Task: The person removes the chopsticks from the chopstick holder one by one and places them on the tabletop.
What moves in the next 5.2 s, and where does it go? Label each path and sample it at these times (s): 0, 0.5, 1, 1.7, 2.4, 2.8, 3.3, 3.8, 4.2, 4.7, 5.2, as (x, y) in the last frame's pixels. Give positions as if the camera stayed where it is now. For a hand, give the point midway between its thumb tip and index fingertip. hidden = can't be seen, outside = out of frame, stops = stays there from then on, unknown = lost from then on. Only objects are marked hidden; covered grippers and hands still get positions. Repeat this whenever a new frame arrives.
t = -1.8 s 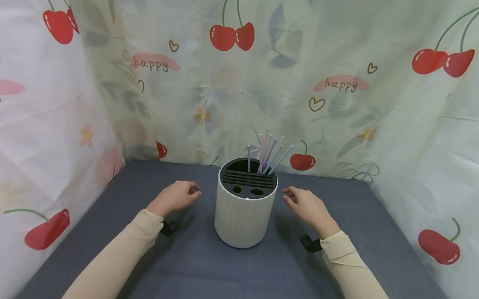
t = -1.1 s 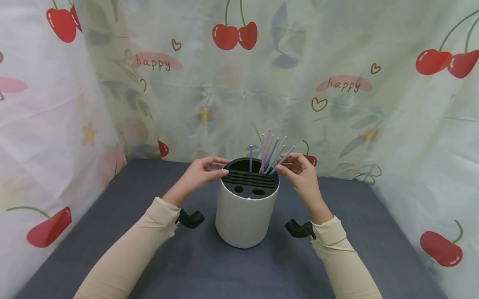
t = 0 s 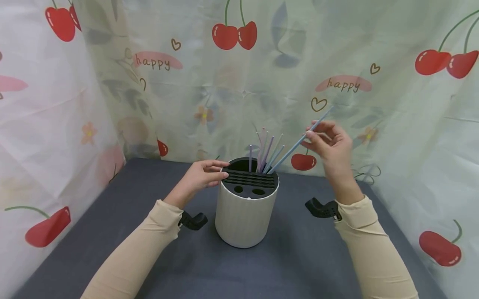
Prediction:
blue chopstick: (299, 141) (304, 175) (283, 223) (281, 226) stops
blue chopstick: (275, 159) (275, 159) (275, 159) (275, 159) (275, 159) (275, 159) (273, 160) (274, 159) (293, 139) (309, 167) (291, 221)
right hand: (308, 129) (309, 145) (280, 196) (277, 201) (280, 190) (291, 152) (272, 161) (271, 162) (301, 130) (316, 142) (288, 192)

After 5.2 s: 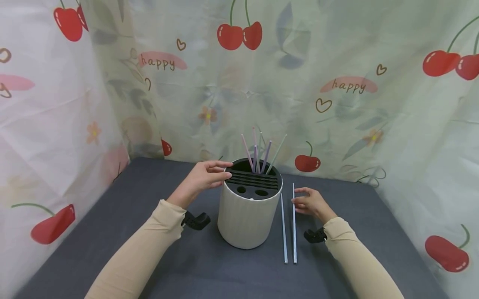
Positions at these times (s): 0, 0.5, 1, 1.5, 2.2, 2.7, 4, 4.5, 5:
pale green chopstick: (277, 154) (277, 154) (277, 154) (277, 154) (277, 154) (277, 154) (322, 136) (305, 203) (299, 225)
right hand: (291, 193) (286, 202) (285, 203) (285, 202) (289, 166) (279, 150) (333, 117) (303, 177) (294, 200)

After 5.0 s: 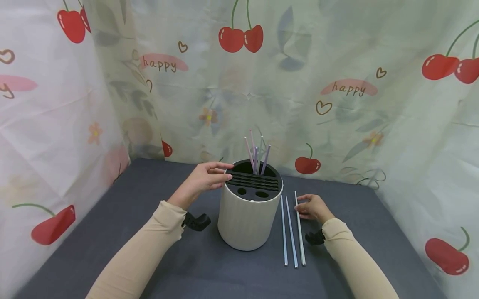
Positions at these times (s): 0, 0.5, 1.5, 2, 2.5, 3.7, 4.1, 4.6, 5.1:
purple chopstick: (266, 159) (266, 159) (266, 159) (266, 159) (266, 159) (266, 160) (289, 143) (326, 157) (315, 217)
right hand: (294, 202) (292, 205) (292, 205) (292, 205) (294, 167) (264, 162) (299, 129) (334, 132) (309, 189)

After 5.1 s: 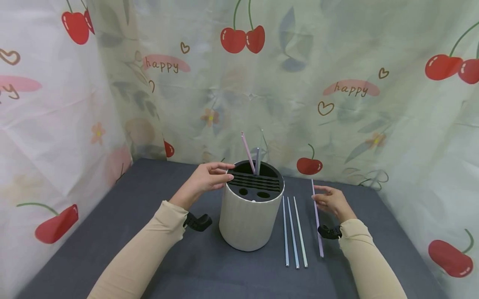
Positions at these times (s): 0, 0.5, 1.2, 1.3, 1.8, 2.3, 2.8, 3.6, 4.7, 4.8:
purple chopstick: (317, 218) (314, 232) (313, 234) stops
purple chopstick: (257, 161) (257, 161) (257, 161) (257, 161) (257, 161) (257, 161) (257, 161) (257, 161) (328, 162) (324, 177)
right hand: (311, 190) (305, 207) (304, 208) (304, 208) (304, 208) (303, 182) (275, 150) (255, 164) (336, 136) (327, 149)

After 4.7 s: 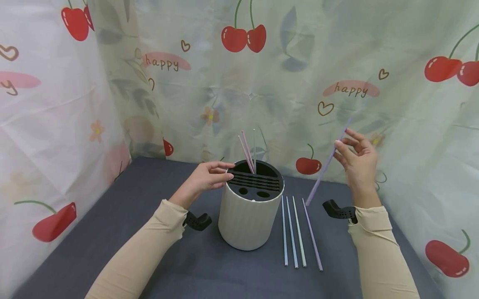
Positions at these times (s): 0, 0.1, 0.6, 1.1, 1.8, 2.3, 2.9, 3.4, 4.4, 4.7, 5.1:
purple chopstick: (329, 162) (324, 177) (320, 227) (318, 234) (318, 234) (319, 238) stops
pale green chopstick: (254, 151) (254, 151) (254, 151) (254, 151) (254, 151) (254, 151) (254, 151) (255, 152) (329, 139) (313, 193) (308, 228)
right hand: (336, 136) (327, 149) (311, 199) (309, 209) (309, 209) (303, 169) (264, 130) (253, 145) (337, 113) (310, 159) (300, 198)

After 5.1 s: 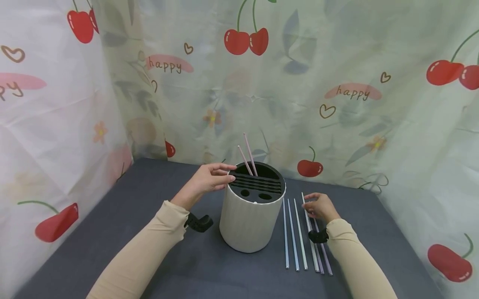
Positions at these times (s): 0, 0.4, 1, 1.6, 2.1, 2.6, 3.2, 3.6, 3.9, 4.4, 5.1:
pink chopstick: (251, 154) (251, 154) (251, 154) (251, 154) (251, 154) (251, 154) (250, 155) (270, 145) (325, 126) (327, 201) (328, 236)
right hand: (301, 201) (299, 206) (298, 207) (298, 187) (288, 121) (251, 135) (248, 149) (280, 117) (341, 102) (324, 169) (316, 207)

